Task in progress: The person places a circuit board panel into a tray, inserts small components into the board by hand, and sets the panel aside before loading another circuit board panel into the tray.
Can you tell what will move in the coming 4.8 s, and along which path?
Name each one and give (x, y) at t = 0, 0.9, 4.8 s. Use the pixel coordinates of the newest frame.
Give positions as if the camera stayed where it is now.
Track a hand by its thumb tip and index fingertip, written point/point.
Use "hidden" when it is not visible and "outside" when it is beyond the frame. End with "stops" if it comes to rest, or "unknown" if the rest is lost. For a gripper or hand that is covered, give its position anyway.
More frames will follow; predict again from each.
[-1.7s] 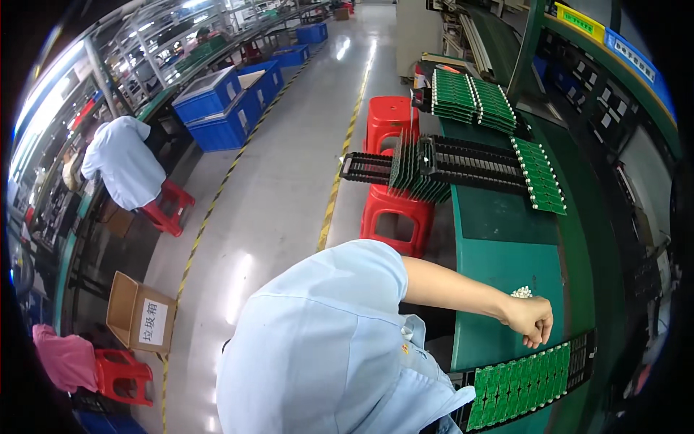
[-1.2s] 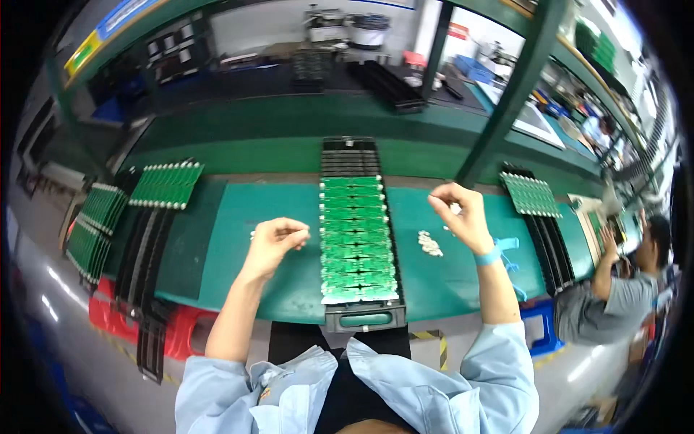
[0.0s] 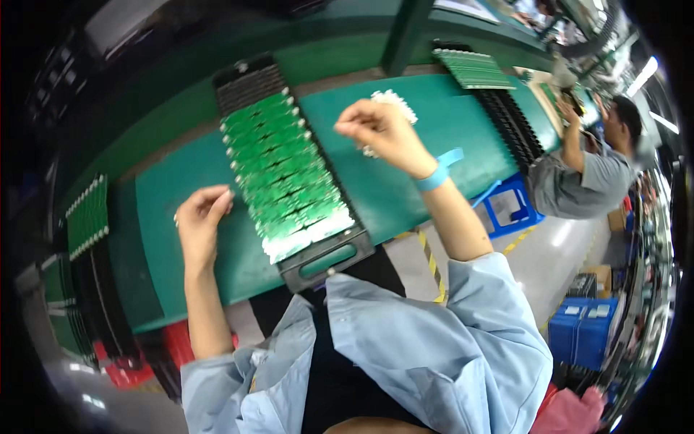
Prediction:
left hand: (227, 198)/(226, 191) (236, 198)/(238, 194) (215, 92)/(231, 37)
right hand: (343, 131)/(341, 130) (341, 138)/(337, 136) (409, 119)/(407, 113)

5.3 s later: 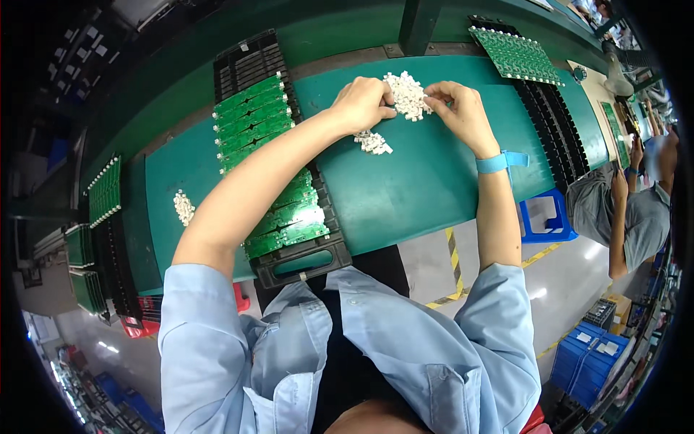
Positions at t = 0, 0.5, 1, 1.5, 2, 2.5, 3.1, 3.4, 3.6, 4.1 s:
small white connector: hidden (385, 95) (218, 184) (231, 198) (230, 200) (231, 195) (222, 205) stops
small white connector: hidden hidden hidden (393, 103) (361, 124) (314, 154) (303, 155) (302, 155) (303, 158) hidden
left hand: (385, 110)/(383, 108) (376, 100)/(372, 101) (218, 186)/(221, 183) (228, 206)/(229, 200) (227, 205)/(227, 200) (233, 206)/(232, 203) (223, 198)/(221, 196) (221, 190)/(218, 186) (225, 183)/(224, 179) (350, 95)/(350, 92)
right hand: (430, 102)/(428, 95) (410, 106)/(410, 103) (415, 100)/(415, 100) (401, 104)/(397, 102) (372, 120)/(366, 119) (327, 150)/(323, 152) (322, 150)/(320, 148) (320, 152)/(319, 149) (320, 155)/(316, 150) (429, 93)/(427, 88)

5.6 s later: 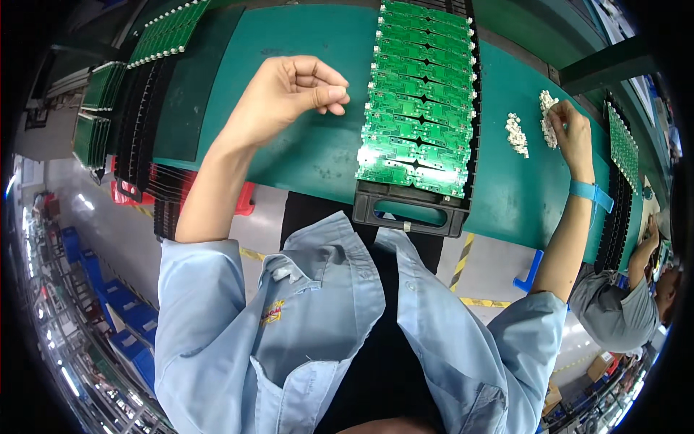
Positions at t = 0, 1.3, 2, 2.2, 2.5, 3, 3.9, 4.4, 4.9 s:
small white connector: (346, 91) (364, 125) stops
small white connector: hidden (533, 112) (484, 129) (480, 131) (470, 132) (469, 131) hidden hidden hidden
left hand: (341, 96)/(347, 92) (349, 130)/(350, 127) (358, 134)/(356, 129) (358, 132)/(359, 123) (353, 119)/(354, 107) (371, 104)/(373, 95) (530, 87)/(536, 84) (520, 86)/(523, 83) (544, 76)/(541, 76)
right hand: (552, 117)/(554, 116) (539, 117)/(535, 107) (492, 130)/(483, 125) (487, 134)/(479, 128) (481, 138)/(478, 133) (478, 138)/(477, 133) (555, 99)/(554, 95) (542, 90)/(541, 87) (552, 79)/(544, 72)

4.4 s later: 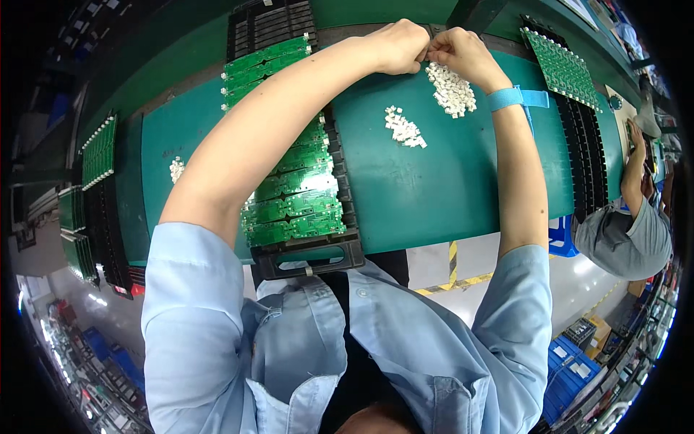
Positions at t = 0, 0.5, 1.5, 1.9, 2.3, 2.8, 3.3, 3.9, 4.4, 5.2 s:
small white connector: hidden (426, 35) (301, 108) (218, 217) (243, 218) (243, 218) (244, 218) (248, 218) (246, 201) (246, 201)
small white connector: hidden hidden (439, 66) (453, 66) (456, 94) (446, 99) (436, 105) (402, 134) (379, 162) (362, 160)
left hand: (408, 64)/(410, 59) (423, 41)/(423, 43) (307, 115)/(316, 96) (227, 213)/(229, 202) (241, 221)/(244, 208) (241, 220)/(244, 197) (243, 221)/(248, 197) (245, 222)/(251, 197) (245, 225)/(244, 202) (242, 225)/(240, 203)
right hand: (436, 55)/(435, 52) (431, 40)/(423, 36) (448, 66)/(437, 59) (459, 74)/(450, 66) (463, 98)/(453, 87) (454, 105)/(444, 92) (441, 113)/(432, 100) (408, 138)/(399, 124) (384, 166)/(373, 153) (370, 167)/(366, 167)

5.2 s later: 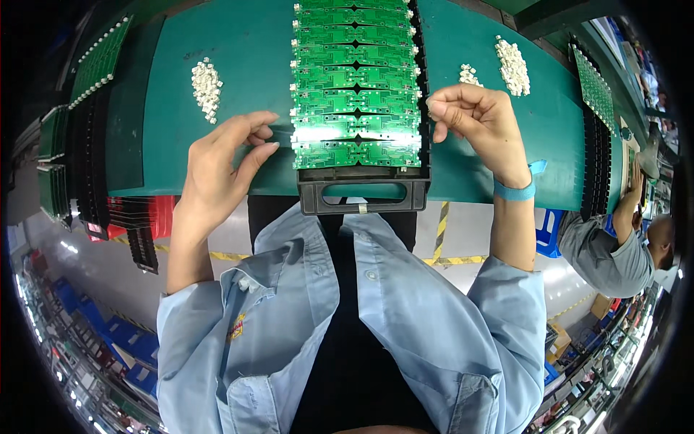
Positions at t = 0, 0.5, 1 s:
small white connector: (429, 102) (423, 115) (419, 117)

